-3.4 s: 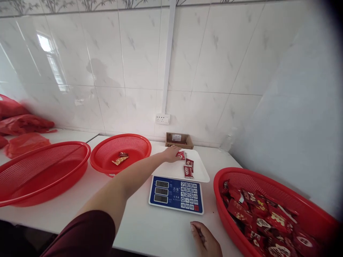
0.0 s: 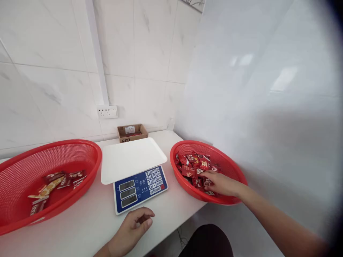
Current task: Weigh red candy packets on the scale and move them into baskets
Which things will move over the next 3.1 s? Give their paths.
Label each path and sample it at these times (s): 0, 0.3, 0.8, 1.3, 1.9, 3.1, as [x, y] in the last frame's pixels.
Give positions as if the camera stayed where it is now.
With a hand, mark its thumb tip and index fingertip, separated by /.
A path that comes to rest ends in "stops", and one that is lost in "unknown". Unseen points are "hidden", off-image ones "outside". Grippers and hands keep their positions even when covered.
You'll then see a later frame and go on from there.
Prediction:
small red candy packet with gold print: hidden hidden hidden hidden [204, 175] [134, 153]
red candy packet with white emblem: hidden hidden hidden [198, 173] [199, 175] [146, 159]
left hand: [153, 219]/[155, 218] [153, 220]/[155, 218] [155, 221]/[156, 220] [155, 223]/[156, 221] [156, 225]/[157, 222] [157, 233]/[159, 225]
right hand: [207, 186]/[198, 176] [207, 187]/[198, 175] [203, 190]/[194, 179] [207, 174]/[204, 174] [206, 179]/[201, 176] [143, 153]/[144, 145]

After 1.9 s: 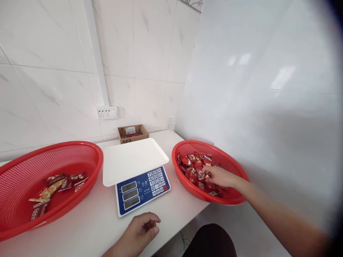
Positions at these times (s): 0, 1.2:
small red candy packet with gold print: [206, 175] [135, 154]
red candy packet with white emblem: [202, 176] [148, 160]
left hand: [160, 227]/[161, 224] [162, 236]/[163, 227]
right hand: [209, 180]/[203, 176] [144, 154]/[145, 146]

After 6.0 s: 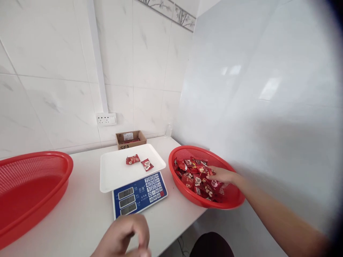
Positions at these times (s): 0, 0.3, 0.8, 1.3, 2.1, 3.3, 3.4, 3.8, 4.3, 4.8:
red candy packet with white emblem: hidden hidden hidden [198, 176] [130, 171] stops
red and white candy packet: hidden hidden hidden hidden hidden hidden hidden [208, 182] [192, 159] [141, 159]
right hand: [207, 177]/[203, 166] [202, 188]/[198, 166] [207, 172]/[200, 170] [197, 179]/[197, 178] [146, 155]/[146, 153] [205, 182]/[200, 175] [205, 180]/[201, 175] [208, 188]/[211, 186] [192, 161]/[189, 158] [152, 151]/[153, 145]

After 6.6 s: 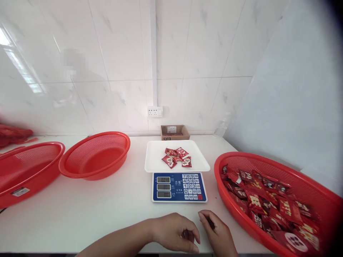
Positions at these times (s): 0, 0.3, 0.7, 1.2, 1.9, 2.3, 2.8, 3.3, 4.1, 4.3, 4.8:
small red candy packet with gold print: [171, 152] [171, 152] [171, 152] [171, 152] [171, 152] [171, 152] [171, 152] [171, 152] [175, 152] [176, 152] [133, 142]
narrow red candy packet: hidden hidden hidden hidden [279, 206] [198, 153] [179, 163] [180, 166] [180, 166] hidden hidden
left hand: [199, 256]/[203, 249] [211, 238]/[216, 239] [267, 209]/[270, 213] [257, 207]/[265, 206] [283, 217]/[283, 210] [202, 157]/[199, 154] [180, 167]/[181, 159] [129, 154]/[125, 147] [186, 166]/[181, 149] [187, 162]/[181, 150] [142, 141]/[138, 140]
right hand: [200, 215]/[199, 218] [202, 216]/[198, 219] [204, 214]/[200, 219] [207, 215]/[203, 219] [208, 214]/[206, 220] [206, 216]/[203, 220] [204, 218]/[201, 221] stops

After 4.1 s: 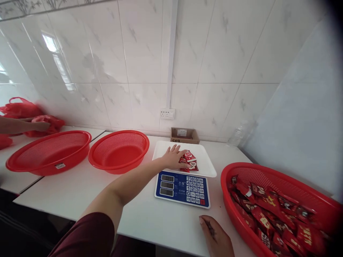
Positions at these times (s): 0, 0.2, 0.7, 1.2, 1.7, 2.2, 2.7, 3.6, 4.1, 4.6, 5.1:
small red candy packet with gold print: [182, 153] [182, 153] [143, 139] [127, 156] stops
red candy packet with white emblem: [192, 166] [192, 166] [192, 166] [192, 166] [192, 159] [158, 156] [130, 153] stops
red candy packet with white emblem: [175, 160] [175, 160] [175, 160] [177, 161] [158, 162] [136, 163] [115, 164] stops
red and white candy packet: [189, 156] [189, 156] [189, 156] [189, 156] [191, 154] [160, 152] [135, 151] stops
red and yellow candy packet: hidden hidden hidden hidden hidden hidden hidden [251, 181] [200, 150] [179, 155] [179, 155]
red candy packet with round logo: hidden hidden hidden hidden hidden hidden hidden hidden [218, 151] [205, 152] [200, 159]
long dark red candy packet: hidden hidden hidden hidden hidden hidden hidden hidden [222, 168] [209, 166] [212, 168]
left hand: [190, 167]/[188, 151] [193, 165]/[187, 152] [151, 139]/[148, 138] [188, 166]/[188, 151] [196, 162]/[193, 154] [143, 143]/[140, 141] [171, 193]/[175, 193] [181, 215]/[182, 220] [179, 218]/[183, 222] [180, 223]/[184, 223] [180, 222]/[184, 222]
right hand: [201, 220]/[198, 221] [200, 220]/[198, 221] [201, 220]/[198, 222] [200, 219]/[197, 221] [196, 188]/[194, 186] [226, 179]/[223, 174] [243, 210]/[236, 201] [255, 184]/[257, 185] [210, 155]/[208, 155] [199, 153]/[200, 154] [202, 157]/[204, 152]

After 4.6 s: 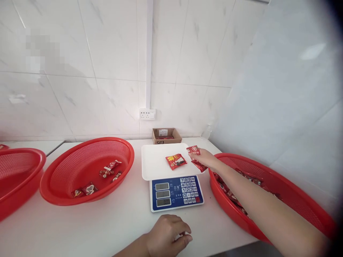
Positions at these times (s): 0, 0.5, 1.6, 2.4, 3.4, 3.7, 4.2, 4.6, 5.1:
red candy packet with round logo: [193, 151] [189, 158] [185, 160] [185, 160] [185, 160] [185, 160] [185, 160] [185, 160] hidden
long red candy packet: hidden hidden hidden hidden [218, 159] [179, 168] [173, 166] stops
bright red candy packet: hidden hidden hidden hidden [216, 147] [203, 153] [181, 162] [174, 157] [173, 157]
right hand: [189, 154]/[189, 154] [191, 156]/[191, 151] [221, 196]/[215, 186] [233, 175]/[250, 186] [213, 151]/[212, 150] [184, 167]/[180, 162] [175, 153]/[175, 152] [181, 150]/[184, 145] [176, 163]/[171, 151]

